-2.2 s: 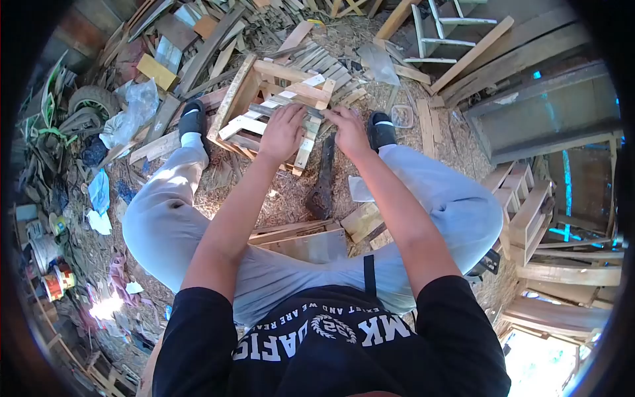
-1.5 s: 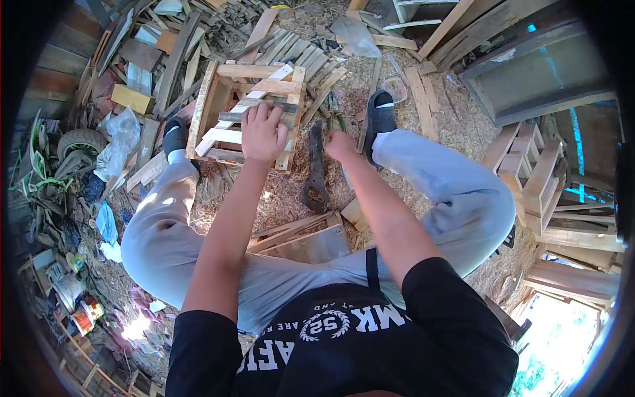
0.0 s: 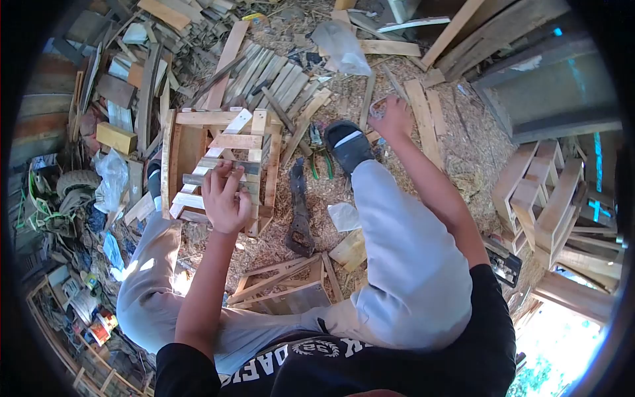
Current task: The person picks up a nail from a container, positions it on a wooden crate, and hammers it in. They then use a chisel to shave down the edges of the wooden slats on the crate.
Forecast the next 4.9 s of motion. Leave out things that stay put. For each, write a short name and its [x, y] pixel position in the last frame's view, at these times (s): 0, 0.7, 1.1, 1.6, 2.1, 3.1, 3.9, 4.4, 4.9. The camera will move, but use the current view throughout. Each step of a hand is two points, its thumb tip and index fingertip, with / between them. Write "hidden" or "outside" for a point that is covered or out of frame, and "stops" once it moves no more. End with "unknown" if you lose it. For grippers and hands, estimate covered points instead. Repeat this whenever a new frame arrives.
clear plastic nail container: [381, 110] [310, 102] [309, 104] stops
right hand: [370, 117]/[387, 102] [318, 111]/[315, 91] [322, 100]/[320, 98] [317, 114]/[314, 109] [324, 119]/[312, 112] [318, 113]/[315, 113] [322, 114]/[321, 113] [324, 116]/[322, 117] [322, 113]/[319, 110]

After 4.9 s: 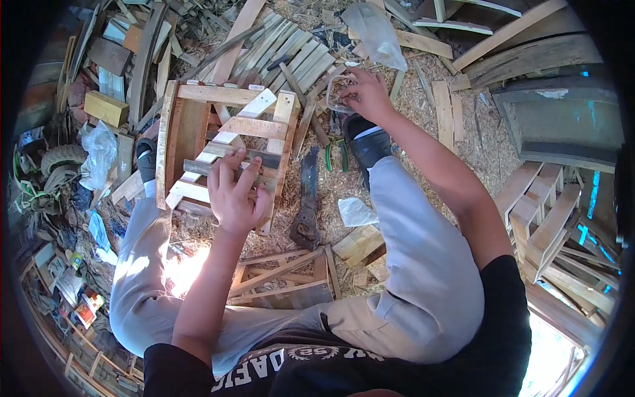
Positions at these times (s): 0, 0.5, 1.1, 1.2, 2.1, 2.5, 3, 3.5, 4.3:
wooden-handled hammer: [301, 97] [301, 97] hidden hidden hidden hidden hidden hidden [317, 136]
small metal nail: hidden [350, 77] [281, 162] [276, 156] [267, 162] [264, 165] [266, 165] stops
left hand: [259, 186]/[257, 159] [255, 188]/[250, 158] [256, 194]/[247, 174] [256, 197]/[247, 183] [254, 184]/[248, 177] [262, 170]/[256, 163] [266, 169]/[260, 162] stops
right hand: [347, 102]/[344, 98] [355, 78]/[354, 72] [287, 173]/[285, 162] [276, 161]/[277, 153] [267, 163]/[271, 157] [266, 169]/[268, 162] [271, 171]/[268, 164] [319, 187]/[330, 176] [306, 174]/[314, 157]

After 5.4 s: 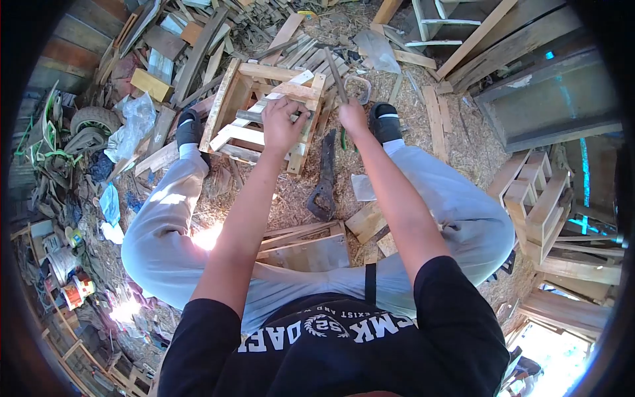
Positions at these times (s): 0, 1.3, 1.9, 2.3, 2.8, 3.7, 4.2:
wooden-handled hammer: [337, 79] [328, 73] [325, 76] [334, 74] [361, 116] [326, 133] [325, 136]
right hand: [343, 103]/[345, 103] [309, 117]/[321, 113] [309, 117]/[321, 113] [346, 98]/[333, 107] [355, 167]/[346, 164] [342, 168]/[342, 176] [341, 168]/[343, 176]

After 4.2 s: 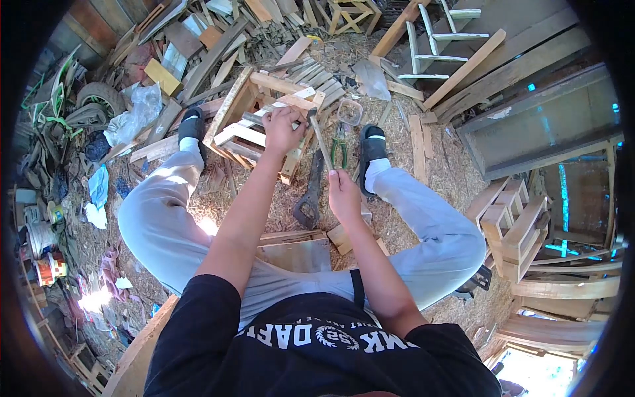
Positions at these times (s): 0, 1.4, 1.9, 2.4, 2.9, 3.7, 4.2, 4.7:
wooden-handled hammer: [321, 142] [324, 138] [322, 142] [326, 136] [322, 142] [324, 137] [322, 142] [334, 132]

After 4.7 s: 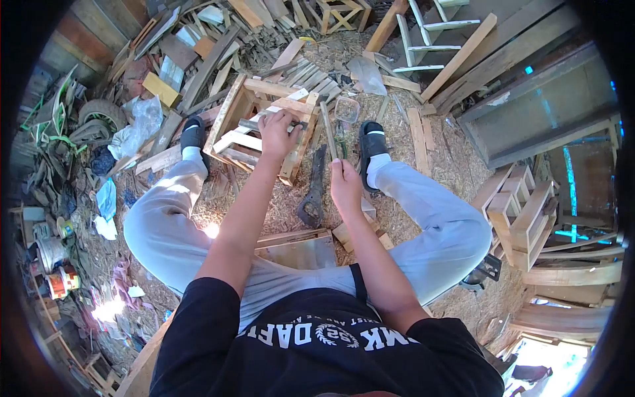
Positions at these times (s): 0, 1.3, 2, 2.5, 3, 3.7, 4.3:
wooden-handled hammer: [328, 131] [325, 139] [328, 132] [309, 99] [330, 106] [353, 117] [330, 161]
left hand: [298, 128]/[294, 119] [293, 163]/[291, 114] unknown
right hand: [335, 160]/[332, 169] [324, 164]/[326, 167] [319, 155]/[325, 159] [300, 121]/[306, 123] [313, 120]/[316, 126] [346, 119]/[349, 125] [345, 106]/[346, 107]

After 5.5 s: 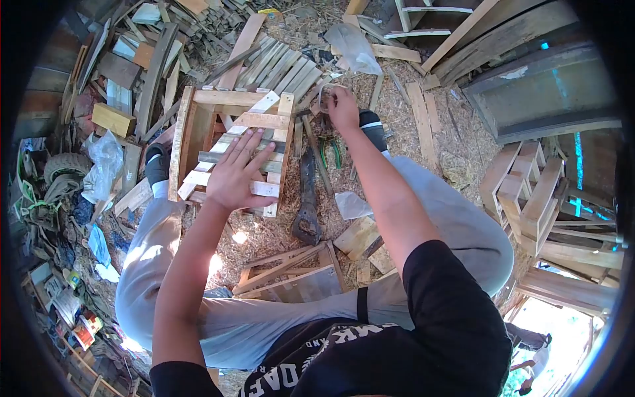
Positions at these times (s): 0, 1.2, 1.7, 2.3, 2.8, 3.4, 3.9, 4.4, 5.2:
wooden-handled hammer: [316, 151] [316, 151] [316, 151] [316, 151] [316, 151] [316, 151] [316, 151] [316, 137] [334, 129]
small metal nail: hidden [284, 137] [278, 143] [274, 146] [272, 150] [274, 147] hidden hidden hidden
left hand: [276, 199]/[273, 143] [273, 202]/[260, 148] stops
right hand: [330, 96]/[332, 94] [286, 142]/[283, 137] [278, 145]/[280, 142] [276, 149]/[276, 143] [275, 153]/[277, 151] [275, 152]/[278, 141] [277, 159]/[284, 143] [317, 173]/[322, 165] [335, 162]/[333, 168]

